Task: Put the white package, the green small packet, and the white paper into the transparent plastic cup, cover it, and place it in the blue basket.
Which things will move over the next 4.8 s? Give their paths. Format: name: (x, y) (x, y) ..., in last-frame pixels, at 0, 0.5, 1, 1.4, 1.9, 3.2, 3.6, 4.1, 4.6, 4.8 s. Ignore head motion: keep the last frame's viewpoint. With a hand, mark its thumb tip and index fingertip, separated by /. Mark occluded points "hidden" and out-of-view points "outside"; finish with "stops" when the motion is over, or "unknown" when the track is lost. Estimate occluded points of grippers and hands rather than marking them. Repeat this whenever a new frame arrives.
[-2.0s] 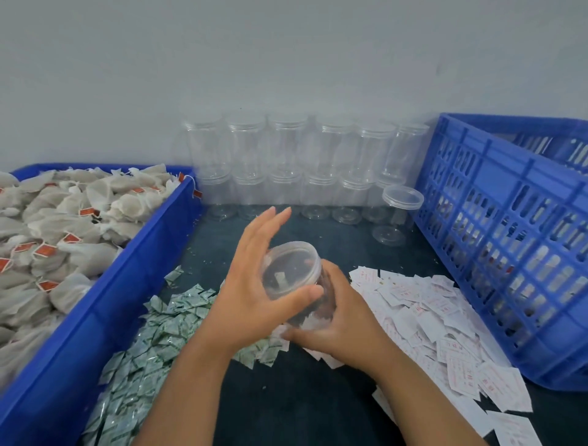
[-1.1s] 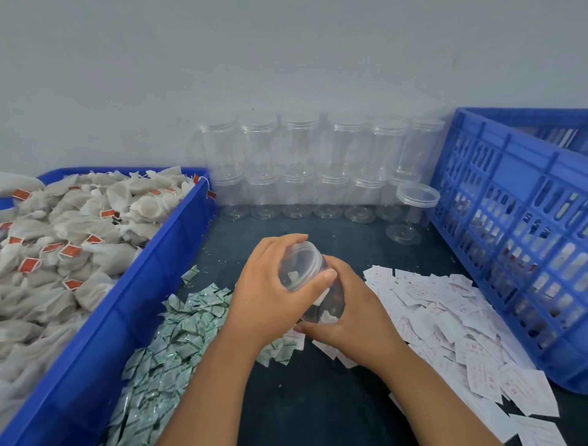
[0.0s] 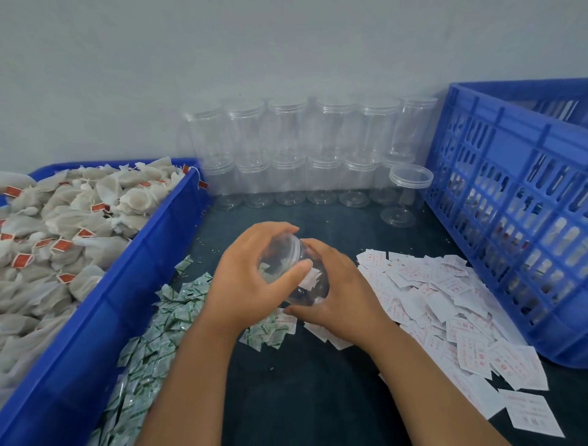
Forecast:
transparent plastic cup: (303, 274) (288, 265) (301, 273) (334, 236) (322, 248) (303, 264) (306, 264) (289, 270) (280, 283) (280, 282)
clear plastic lid: (280, 258) (257, 259) (271, 258) (208, 245) (260, 242) (279, 252) stops
bunch of white tea bags: hidden hidden hidden hidden hidden hidden (77, 212) (139, 174) (241, 231) (249, 235)
left hand: (304, 262)/(297, 229) (267, 228)/(266, 235) (296, 264)/(285, 224) (189, 228)/(195, 218) (250, 260)/(230, 245) (105, 272)/(107, 259) (82, 215)/(79, 237) (108, 119)/(107, 148) (240, 209)/(236, 213) (261, 218)/(252, 221)
right hand: (283, 308)/(298, 241) (301, 289)/(301, 236) (288, 305)/(298, 239) (318, 264)/(359, 213) (296, 278)/(334, 230) (281, 310)/(305, 242) (283, 309)/(309, 241) (271, 325)/(290, 253) (263, 327)/(280, 263) (262, 327)/(282, 258)

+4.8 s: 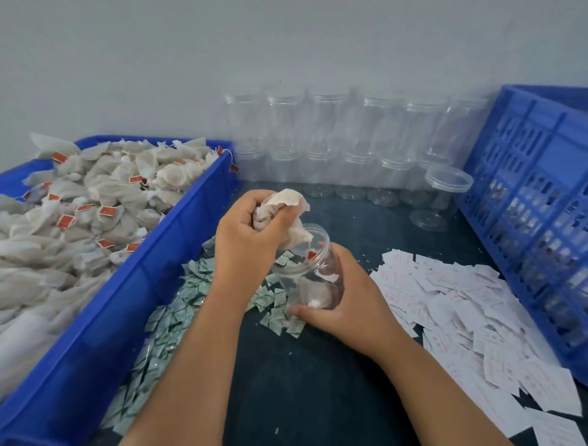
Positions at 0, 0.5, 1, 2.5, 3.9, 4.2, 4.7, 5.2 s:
transparent plastic cup: (308, 269) (316, 263) (318, 260) (320, 263) (319, 266) (319, 260) (323, 256) (327, 253)
bunch of white tea bags: (285, 219) (297, 232) (315, 267) (325, 278) (322, 283) (323, 278) (331, 275) (336, 271)
white tea bag package: hidden hidden hidden (126, 217) (306, 231) (312, 249) (325, 252) (330, 248)
left hand: (299, 203)/(288, 205) (292, 204)/(297, 207) (298, 209)/(301, 224) (130, 220)/(115, 226) (302, 225)/(295, 234) (309, 230)/(301, 208) (296, 193)/(311, 196) (276, 280)/(267, 272)
right hand: (286, 311)/(312, 246) (292, 304)/(321, 243) (294, 300)/(323, 237) (299, 307)/(328, 238) (291, 302)/(320, 237) (293, 302)/(323, 236) (299, 297)/(331, 234) (301, 293)/(335, 236)

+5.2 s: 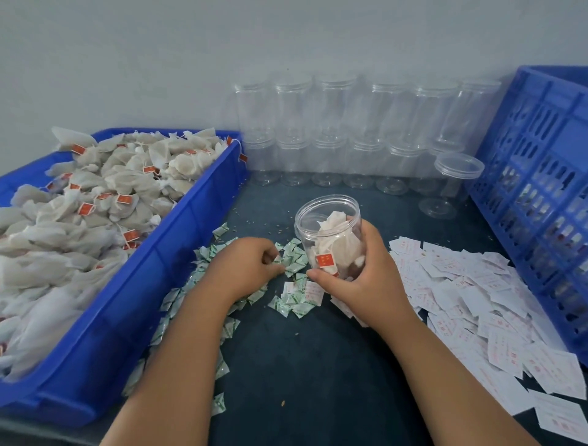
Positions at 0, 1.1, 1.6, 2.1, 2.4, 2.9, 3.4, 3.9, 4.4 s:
transparent plastic cup: (332, 238) (331, 237) (416, 209) (384, 218) (384, 215) (332, 245) (333, 239) (376, 220) (364, 223)
bunch of white tea bags: (341, 256) (340, 257) (414, 225) (386, 234) (387, 234) (339, 259) (343, 257) (380, 236) (371, 239)
white tea bag package: (335, 233) (332, 232) (420, 204) (388, 211) (388, 211) (337, 244) (340, 234) (378, 219) (369, 223)
small green packet: (277, 257) (309, 249) (388, 207) (359, 216) (359, 215) hidden hidden hidden hidden
white paper slip: hidden hidden (346, 294) (350, 297) (340, 264) (323, 225) (323, 235) (368, 209) (357, 212)
left hand: (284, 266)/(275, 258) (268, 186)/(286, 186) (358, 304)/(354, 278) (352, 299)/(356, 287) (344, 261)/(346, 245) (314, 217)/(305, 188) (289, 197)/(291, 193) (317, 229)/(290, 237) (321, 234)/(305, 239)
right hand: (307, 276)/(341, 222) (308, 279)/(337, 216) (382, 218)/(427, 198) (354, 234)/(397, 201) (353, 234)/(396, 202) (308, 283)/(335, 220) (313, 277)/(341, 219) (344, 242)/(382, 209) (337, 249)/(375, 207)

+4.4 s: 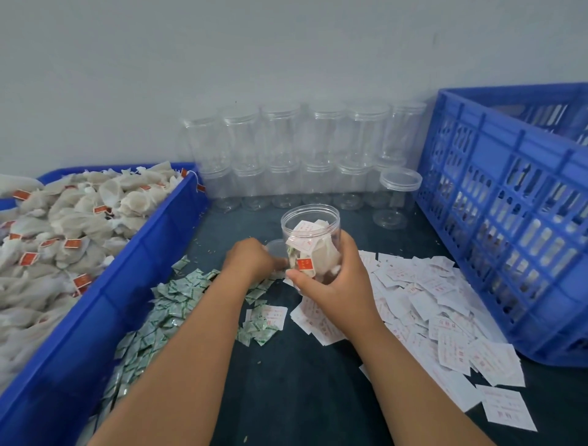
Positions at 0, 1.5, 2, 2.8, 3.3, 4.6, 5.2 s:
transparent plastic cup: (312, 245) (284, 295) (282, 291) (291, 270) (288, 273) (308, 271) (587, 60)
clear plastic lid: (278, 253) (265, 249) (270, 245) (281, 241) (279, 240) (322, 242) outside
bunch of white tea bags: (321, 259) (282, 322) (279, 320) (296, 285) (293, 288) (293, 284) (567, 87)
white tea bag package: (317, 245) (289, 289) (286, 289) (294, 272) (292, 273) (302, 273) (579, 67)
white paper slip: (305, 235) (272, 275) (273, 271) (281, 263) (280, 266) (316, 250) hidden
left hand: (282, 256)/(267, 263) (282, 246)/(294, 233) (278, 258)/(281, 213) (295, 254)/(285, 218) (296, 249)/(282, 213) (270, 205)/(295, 196) (377, 272)/(380, 282)
right hand: (288, 273)/(322, 228) (272, 310)/(274, 269) (273, 308)/(271, 271) (268, 297)/(295, 249) (267, 301)/(293, 250) (297, 275)/(316, 206) (568, 50)/outside

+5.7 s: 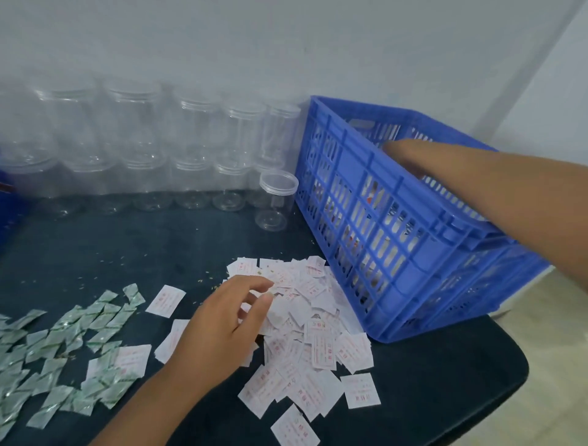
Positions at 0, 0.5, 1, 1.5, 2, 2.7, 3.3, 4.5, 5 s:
transparent plastic cup: (275, 201) (275, 201) (275, 201) (275, 201) (259, 196) (165, 322) (168, 294) (171, 299) (158, 310)
clear plastic lid: (278, 181) (278, 181) (278, 181) (278, 181) (264, 168) (139, 276) (115, 278) (137, 317) (137, 317)
left hand: (265, 296)/(274, 287) (259, 294)/(266, 288) (215, 278)/(218, 282) (171, 271)/(169, 287) (157, 265)/(159, 281) (162, 288)/(154, 233) (157, 272)/(147, 234) outside outside
right hand: (387, 170)/(389, 163) (383, 177)/(387, 172) (213, 174)/(229, 198) (251, 201)/(302, 207) (237, 185)/(273, 185) (143, 342)/(152, 301) (138, 337)/(169, 273) (140, 346)/(177, 269) (138, 353)/(162, 284)

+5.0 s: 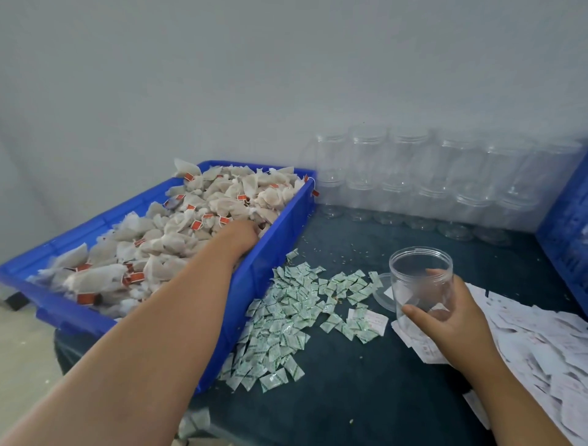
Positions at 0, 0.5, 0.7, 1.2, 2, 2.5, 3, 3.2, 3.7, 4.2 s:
transparent plastic cup: (422, 286) (418, 287) (409, 291) (416, 290) (408, 295) stops
white tea bag package: hidden (280, 174) (377, 217) (406, 306) (402, 322) (404, 322) (403, 321) (402, 319) (401, 318) (403, 314)
pair of white tea bags: hidden hidden hidden hidden hidden hidden (235, 229) (240, 219) (331, 227) (369, 279)
left hand: (249, 240)/(254, 244) (288, 181)/(283, 176) (384, 227)/(376, 221) (398, 259)/(411, 262) (218, 277)/(226, 271) (232, 256)/(237, 260) (233, 203)/(234, 198) (233, 194)/(237, 189) (328, 204)/(335, 202) (405, 267)/(403, 260)
right hand: (404, 309)/(422, 271) (400, 312)/(420, 270) (390, 323)/(410, 273) (398, 314)/(414, 269) (395, 321)/(409, 273) (394, 316)/(410, 276) (395, 317)/(412, 275) (393, 317)/(409, 275) (386, 320)/(403, 276) (383, 318)/(401, 276)

